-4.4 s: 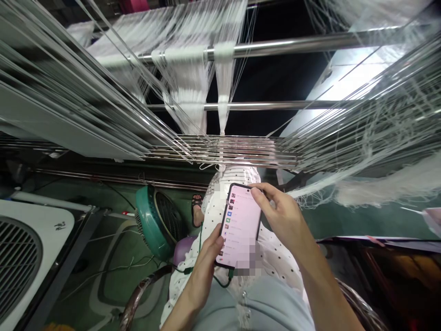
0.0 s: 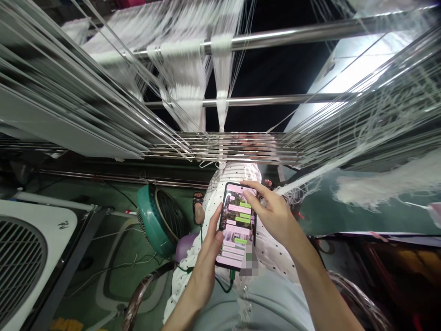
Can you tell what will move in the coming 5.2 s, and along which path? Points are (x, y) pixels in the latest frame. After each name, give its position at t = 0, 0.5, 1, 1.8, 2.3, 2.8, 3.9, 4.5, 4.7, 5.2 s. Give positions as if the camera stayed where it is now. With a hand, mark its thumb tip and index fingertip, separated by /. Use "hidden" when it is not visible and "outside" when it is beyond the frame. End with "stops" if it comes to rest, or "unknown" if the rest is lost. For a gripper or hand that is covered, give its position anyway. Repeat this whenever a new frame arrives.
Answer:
black smartphone: (236, 226) (237, 226) (238, 227) (239, 230) (241, 235) (246, 236) (249, 227) stops
bundle of white threads: (334, 165) (334, 165) (335, 166) (336, 168) (343, 172) (345, 173) (344, 167) stops
left hand: (221, 228)/(221, 205) (220, 228)/(222, 206) (222, 228)/(223, 205) (220, 233)/(222, 207) (223, 238)/(224, 208) (226, 244)/(225, 209) (246, 262)/(241, 222) (244, 263)/(238, 222) (244, 262)/(239, 221) (243, 262)/(235, 221)
right hand: (245, 191)/(240, 185) (246, 191)/(241, 184) (248, 190)/(241, 185) (250, 189)/(242, 183) (259, 187)/(245, 184) (266, 184)/(250, 183) (271, 177)/(256, 180) (270, 178)/(260, 190) stops

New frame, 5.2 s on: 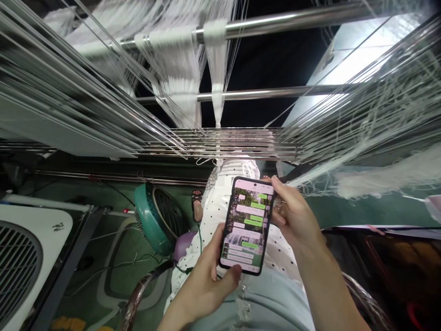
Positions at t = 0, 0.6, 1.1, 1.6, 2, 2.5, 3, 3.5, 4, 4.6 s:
black smartphone: (247, 226) (246, 225) (247, 224) (248, 225) (248, 225) (248, 226) (247, 226) (245, 226) (243, 226) (232, 225)
bundle of white threads: (343, 161) (341, 160) (344, 160) (343, 160) (344, 160) (344, 159) (344, 159) (341, 160) (341, 162) (334, 164)
left hand: (241, 261)/(232, 219) (242, 270)/(236, 220) (243, 267)/(237, 224) (250, 264)/(240, 224) (248, 267)/(241, 225) (245, 257)/(233, 217) (240, 248)/(234, 217) (229, 237)/(230, 219) (235, 240)/(227, 216) (241, 235)/(226, 219)
right hand: (269, 177)/(259, 187) (266, 176)/(259, 191) (266, 175)/(255, 185) (267, 177)/(257, 187) (267, 177)/(257, 187) (267, 177)/(262, 193) (267, 178)/(258, 188) (265, 179)/(255, 191) (263, 180)/(250, 190) (247, 191)/(235, 201)

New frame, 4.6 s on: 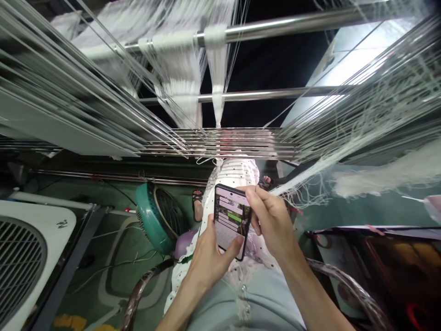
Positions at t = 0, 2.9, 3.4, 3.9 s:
right hand: (246, 188)/(234, 198) (253, 182)/(240, 192) (251, 186)/(239, 188) (257, 184)/(247, 180)

